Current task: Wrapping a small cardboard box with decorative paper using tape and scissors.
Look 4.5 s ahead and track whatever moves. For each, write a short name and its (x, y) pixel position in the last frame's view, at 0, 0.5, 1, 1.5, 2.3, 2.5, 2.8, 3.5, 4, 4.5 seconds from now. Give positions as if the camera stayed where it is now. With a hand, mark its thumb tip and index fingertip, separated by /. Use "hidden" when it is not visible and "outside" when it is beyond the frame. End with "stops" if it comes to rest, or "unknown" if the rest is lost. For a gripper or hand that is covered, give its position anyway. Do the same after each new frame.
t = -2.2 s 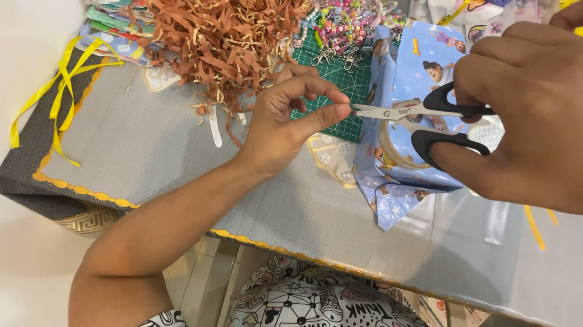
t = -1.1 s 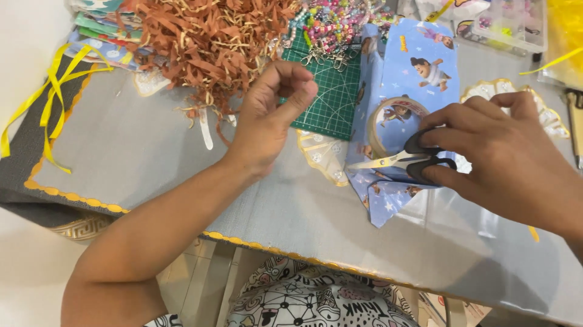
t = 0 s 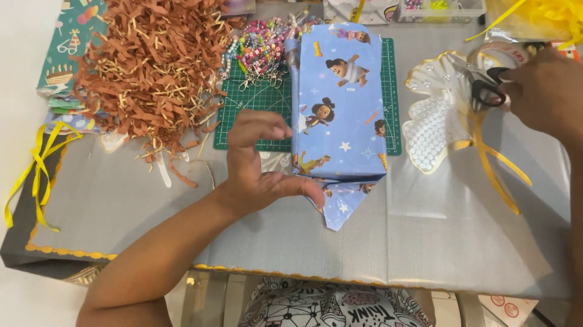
small piece of clear tape: (322, 207) (342, 243) (348, 239) (364, 209) hidden hidden hidden hidden hidden hidden
left hand: (323, 204)/(275, 133) (354, 242)/(283, 241) (343, 225)/(300, 272) (336, 220)/(316, 215) (341, 213)/(326, 212) (343, 210)/(338, 205) (342, 192)/(337, 189) (334, 180)/(329, 180) (347, 178)/(340, 161) (348, 179)/(343, 164)
right hand: (502, 82)/(502, 78) (360, 252)/(348, 228) (355, 241)/(355, 240) (376, 213)/(377, 208) (353, 215)/(357, 203) (363, 208)/(368, 207) (371, 202)/(387, 207) (372, 183)/(405, 153) (362, 178)/(387, 153) (354, 184)/(398, 143)

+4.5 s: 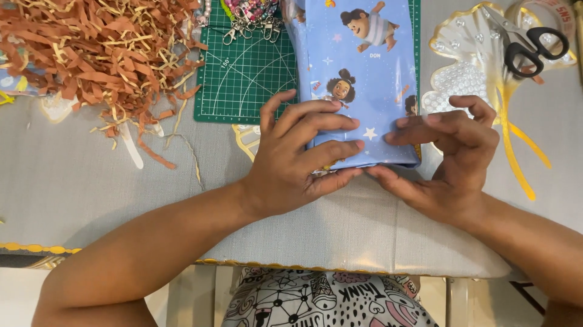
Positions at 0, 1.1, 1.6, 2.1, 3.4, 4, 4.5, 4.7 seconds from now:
box wrapped in blue cartoon paper: (358, 84) (359, 82) (358, 84) (357, 83) (357, 80) (358, 78) (361, 76) (362, 73)
left hand: (364, 168)/(359, 150) (358, 167)/(357, 170) (355, 166)/(358, 171) (356, 168)/(358, 172) (356, 169)/(347, 176) (355, 166)/(347, 177) (346, 167)/(333, 157) (314, 130)/(273, 86)
right hand: (368, 172)/(432, 128) (381, 168)/(386, 164) (377, 163)/(386, 162) (376, 154)/(397, 163) (367, 153)/(376, 157) (367, 153)/(369, 159) (377, 166)/(385, 140) (469, 96)/(449, 47)

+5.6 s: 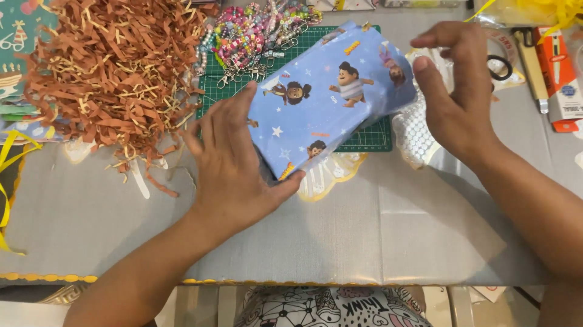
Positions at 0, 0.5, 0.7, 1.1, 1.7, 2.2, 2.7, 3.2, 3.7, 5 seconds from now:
box wrapped in blue cartoon paper: (326, 100) (333, 105) (340, 118) (334, 99) (335, 86) (329, 70) (328, 72) (330, 71) (328, 70) (329, 79)
left hand: (307, 173)/(252, 91) (276, 150)/(271, 97) (246, 113)/(253, 107) (290, 112)/(277, 69) (320, 176)/(315, 111) (315, 154)/(325, 119) (343, 170)/(322, 121) (346, 178)/(321, 120) (259, 120)/(296, 128) (310, 137)/(288, 80)
right hand: (422, 58)/(419, 43) (317, 62)/(327, 61) (352, 78)/(382, 84) (360, 75)/(383, 97) (352, 93)/(324, 63) (337, 117)/(325, 63) (334, 112)/(329, 62) (322, 125)/(333, 62) (305, 117)/(335, 66) (304, 122)/(333, 65)

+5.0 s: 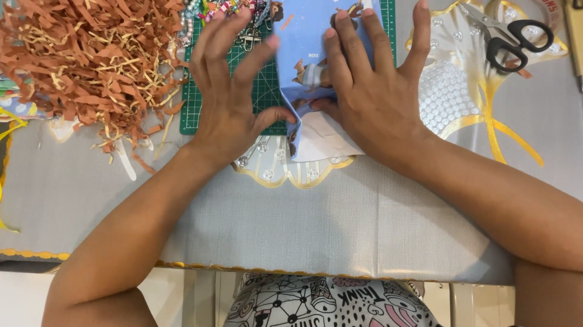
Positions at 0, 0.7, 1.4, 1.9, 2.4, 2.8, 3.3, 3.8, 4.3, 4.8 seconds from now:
box wrapped in blue cartoon paper: (328, 50) (326, 46) (326, 46) (328, 46) (326, 44) (328, 45) (327, 47) (327, 47) (320, 40) (322, 35)
left hand: (304, 118)/(278, 50) (336, 116)/(337, 80) (322, 92)/(296, 111) (330, 96)/(307, 53) (323, 101)/(241, 6) (333, 101)/(245, 10) (323, 103)/(252, 11) (326, 109)/(246, 8) (311, 87)/(241, 16) (333, 135)/(326, 104)
right hand: (300, 99)/(333, 32) (303, 84)/(335, 35) (298, 94)/(335, 35) (321, 82)/(330, 34) (288, 99)/(333, 37) (333, 82)/(334, 35) (306, 116)/(335, 42) (349, 157)/(333, 35) (361, 125)/(333, 27) (396, 66)/(374, 89)

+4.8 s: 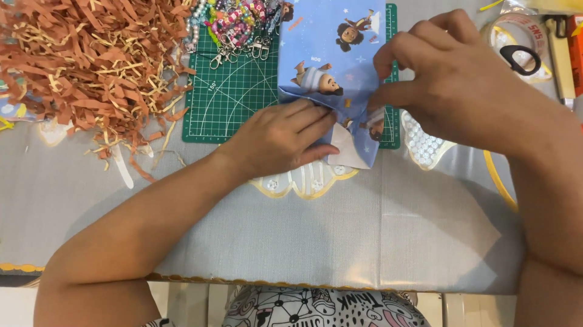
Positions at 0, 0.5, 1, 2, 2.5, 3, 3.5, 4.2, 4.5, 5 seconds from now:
left hand: (338, 150)/(332, 119) (339, 197)/(334, 125) (339, 209)/(319, 143) (343, 189)/(326, 126) (346, 192)/(327, 120) (342, 184)/(329, 119) (335, 160)/(337, 125) (330, 146)/(311, 157) (337, 193)/(340, 141) (338, 210)/(332, 147)
right hand: (401, 86)/(379, 107) (345, 104)/(373, 108) (338, 104)/(350, 104) (336, 110)/(333, 117) (346, 98)/(387, 67) (342, 104)/(364, 49) (335, 126)/(399, 24) (329, 126)/(383, 27) (331, 123)/(385, 26) (334, 130)/(383, 28)

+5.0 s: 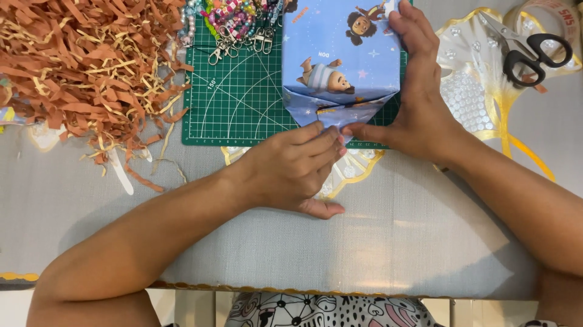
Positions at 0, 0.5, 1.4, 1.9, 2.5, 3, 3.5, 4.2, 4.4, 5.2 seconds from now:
box wrapped in blue cartoon paper: (342, 50) (338, 49) (339, 44) (338, 47) (330, 57) stops
black-handled scissors: (518, 48) (518, 48) (518, 48) (518, 48) (518, 48) (505, 44) (526, 36) (502, 120) (480, 164) (472, 191)
roll of clear tape: (541, 29) (541, 29) (541, 29) (541, 29) (541, 29) (541, 29) (542, 28) (473, 131) (448, 166) (431, 189)
left hand: (346, 214)/(338, 147) (346, 185)/(345, 140) (338, 143)/(339, 128) (339, 151)/(335, 144) (338, 192)/(339, 153) (337, 206)/(341, 154) (340, 209)/(341, 166) (357, 175)/(360, 162) (334, 152)/(342, 112) (349, 184)/(350, 173)
right hand: (340, 129)/(397, 17) (347, 131)/(384, 24) (340, 113)/(383, 27) (334, 139)/(380, 31) (526, 54)/(548, 36) (514, 67)/(538, 51) (531, 53)/(559, 49) (507, 160)/(489, 149) (499, 180)/(489, 182) (493, 206)/(485, 187)

